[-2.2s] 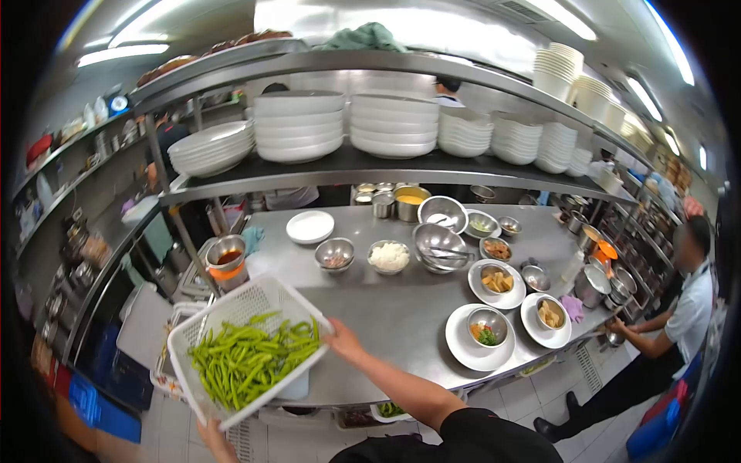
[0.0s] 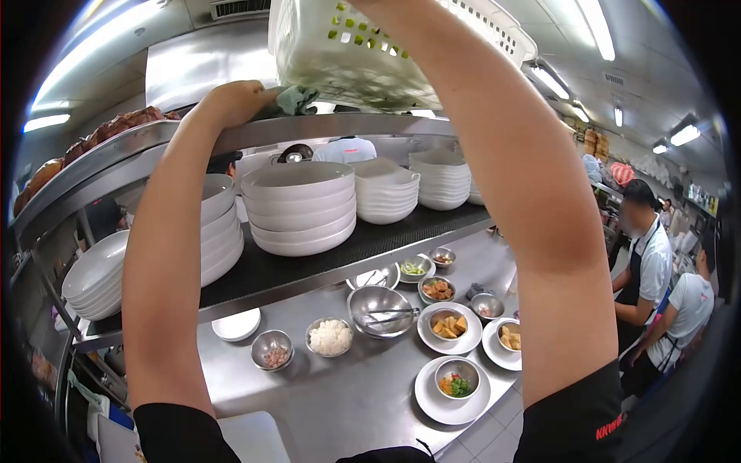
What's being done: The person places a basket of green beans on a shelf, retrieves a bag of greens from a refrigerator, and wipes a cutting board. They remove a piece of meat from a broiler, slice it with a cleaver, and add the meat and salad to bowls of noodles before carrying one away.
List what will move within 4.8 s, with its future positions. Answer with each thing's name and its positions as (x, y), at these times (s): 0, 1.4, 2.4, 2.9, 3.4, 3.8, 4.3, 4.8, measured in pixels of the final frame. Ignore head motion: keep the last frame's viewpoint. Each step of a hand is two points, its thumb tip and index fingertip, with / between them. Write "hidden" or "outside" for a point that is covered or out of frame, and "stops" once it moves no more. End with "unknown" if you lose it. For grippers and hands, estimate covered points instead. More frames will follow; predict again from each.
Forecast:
white plastic basket of green beans: (382, 52) (356, 65) (356, 65) (356, 65) (356, 65) hidden hidden hidden
green cloth: (294, 100) (198, 118) (198, 118) (198, 118) hidden hidden hidden hidden
left hand: (271, 95)/(265, 90) (553, 288)/(555, 246) outside/(377, 461) unknown
right hand: outside (494, 105)/(488, 100) (424, 112)/(415, 97) unknown

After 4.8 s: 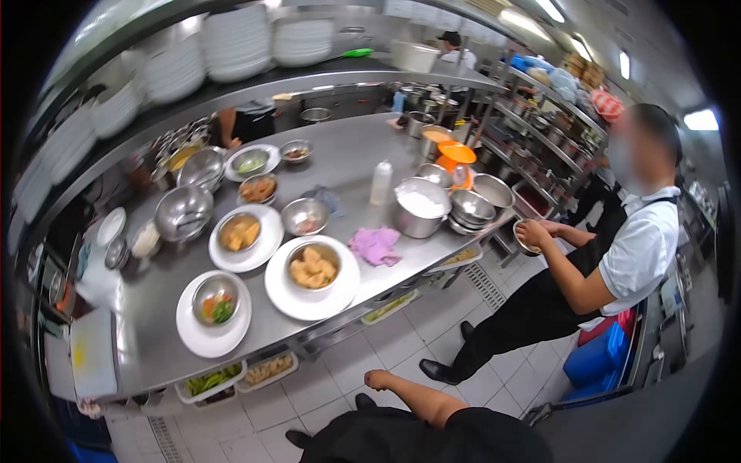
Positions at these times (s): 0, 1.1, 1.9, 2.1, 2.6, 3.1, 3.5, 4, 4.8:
left hand: (292, 451)/(292, 457) (314, 435)/(310, 436) outside outside outside unknown
right hand: (367, 383)/(369, 384) (415, 378)/(415, 381) (370, 391)/(369, 390) (326, 402)/(323, 400) (208, 440)/(206, 437) outside outside unknown

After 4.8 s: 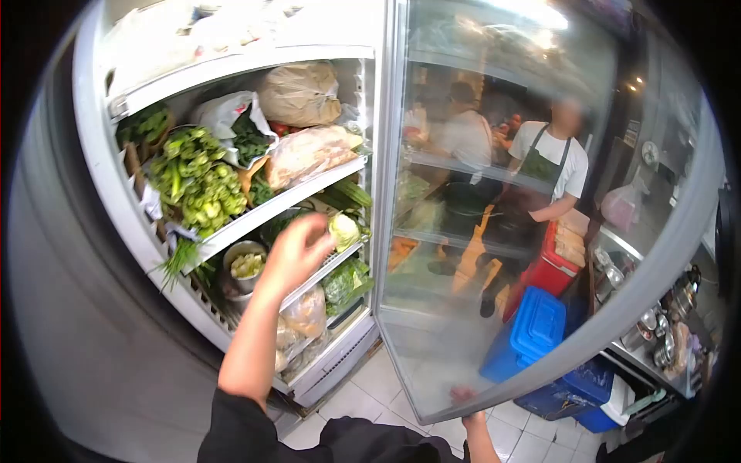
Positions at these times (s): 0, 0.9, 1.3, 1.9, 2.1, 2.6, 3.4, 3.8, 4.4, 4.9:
clear bag of green beans: hidden (365, 148) (365, 148) (365, 148) (365, 148) (364, 148) (367, 132) (373, 129) (364, 117) (382, 175)
small clear bag of greens: hidden (347, 108) (335, 105) (328, 122) stops
left hand: (333, 239)/(322, 221) (338, 97)/(337, 96) (332, 100)/(333, 96) (364, 146)/(362, 143) (355, 148)/(360, 145) (351, 148)/(366, 141) (366, 125)/(366, 114) (371, 117)/(366, 106) (347, 90)/(338, 85) (351, 186)/(344, 184)
right hand: (471, 387)/(461, 384) (499, 382)/(495, 383) (506, 377)/(500, 378) (505, 382)/(499, 381) (503, 385)/(498, 384) (500, 390)/(495, 388) (506, 384)/(501, 383) (505, 385)/(501, 383) (411, 378)/(409, 381) (408, 167)/(396, 172)

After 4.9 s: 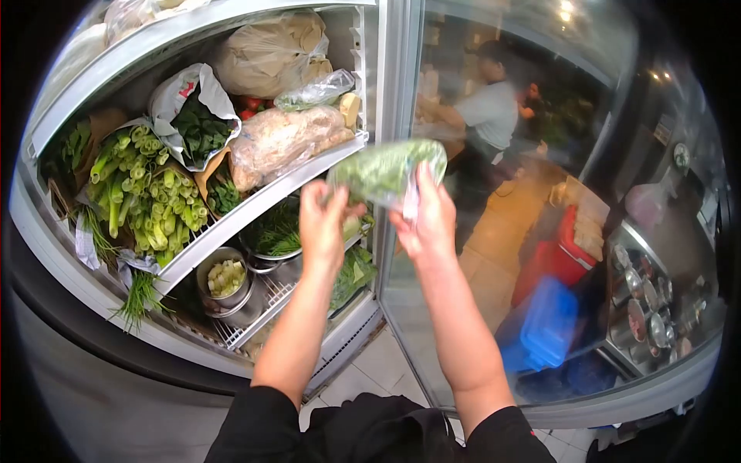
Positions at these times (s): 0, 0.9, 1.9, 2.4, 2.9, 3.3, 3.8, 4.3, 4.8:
glass refrigerator door: (550, 220) (534, 246) hidden hidden hidden hidden hidden hidden (316, 402)
clear bag of green beans: (388, 171) outside outside hidden hidden hidden hidden hidden hidden
left hand: (343, 186)/(334, 181) (471, 440)/(476, 434) unknown
right hand: (427, 162)/(409, 167) outside unknown

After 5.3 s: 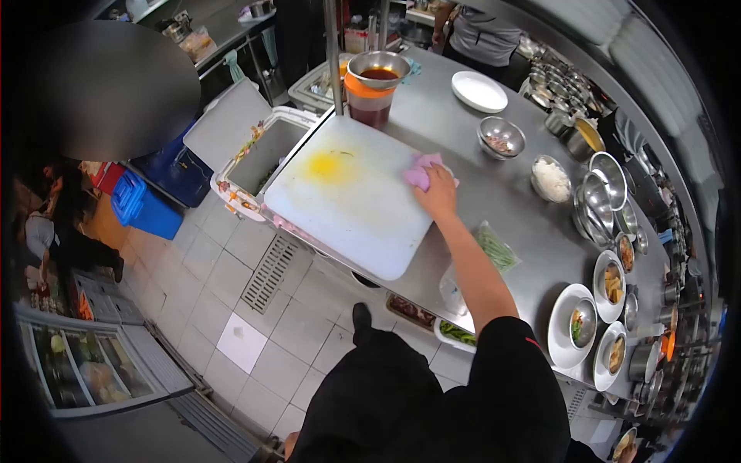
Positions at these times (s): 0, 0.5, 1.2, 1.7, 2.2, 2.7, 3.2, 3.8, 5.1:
clear bag of green beans: (489, 255) (489, 255) (489, 255) (489, 255) (489, 255) (489, 255) (489, 255) (489, 255) (534, 183)
purple cloth: (424, 172) (311, 189) (302, 165) (218, 213) (312, 287) (391, 189) (314, 102) (263, 213) (480, 263)
left hand: (299, 427)/(300, 432) (265, 378)/(266, 383) (208, 296)/(208, 301) (220, 277)/(218, 281) (232, 286)/(231, 285) (233, 270)/(232, 274) (220, 242)/(220, 247) (250, 247)/(250, 249) (581, 151)/(574, 150)
right hand: (414, 186)/(422, 168) (318, 198)/(316, 179) (297, 170)/(299, 151) (235, 207)/(229, 193) (321, 292)/(316, 277) (370, 188)/(374, 176) (290, 107)/(291, 105) (256, 230)/(256, 223) (461, 283)/(468, 266)

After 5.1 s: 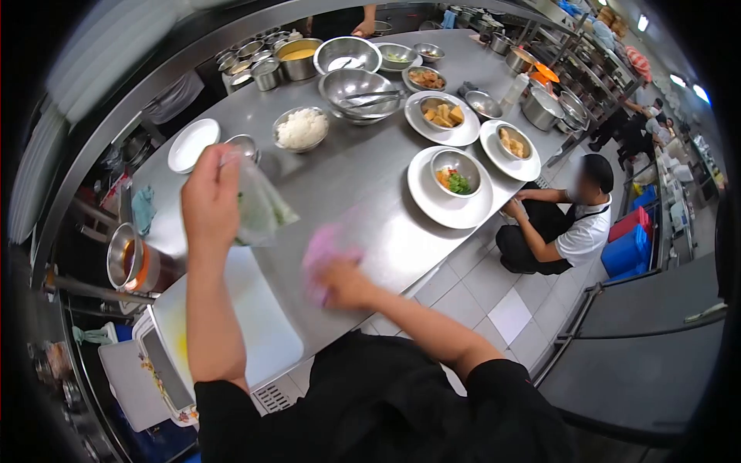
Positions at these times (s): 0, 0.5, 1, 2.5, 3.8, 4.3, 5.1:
clear bag of green beans: (257, 205) (327, 233) (323, 240) stops
purple cloth: (329, 260) (351, 269) stops
small empty steel bowl: hidden hidden hidden hidden (414, 176) (360, 168) (340, 171)
left hand: (232, 151)/(234, 152) (333, 244)/(322, 235) (416, 191)/(409, 174) (513, 203)/(504, 196) (424, 347)/(413, 342) (378, 341)/(364, 336) (327, 276)/(323, 275)
right hand: (335, 292)/(324, 277) (428, 268)/(415, 247) (532, 165)/(528, 159) (529, 83)/(533, 81) (439, 178)/(437, 173) (377, 193)/(365, 182) (324, 259)/(310, 246)

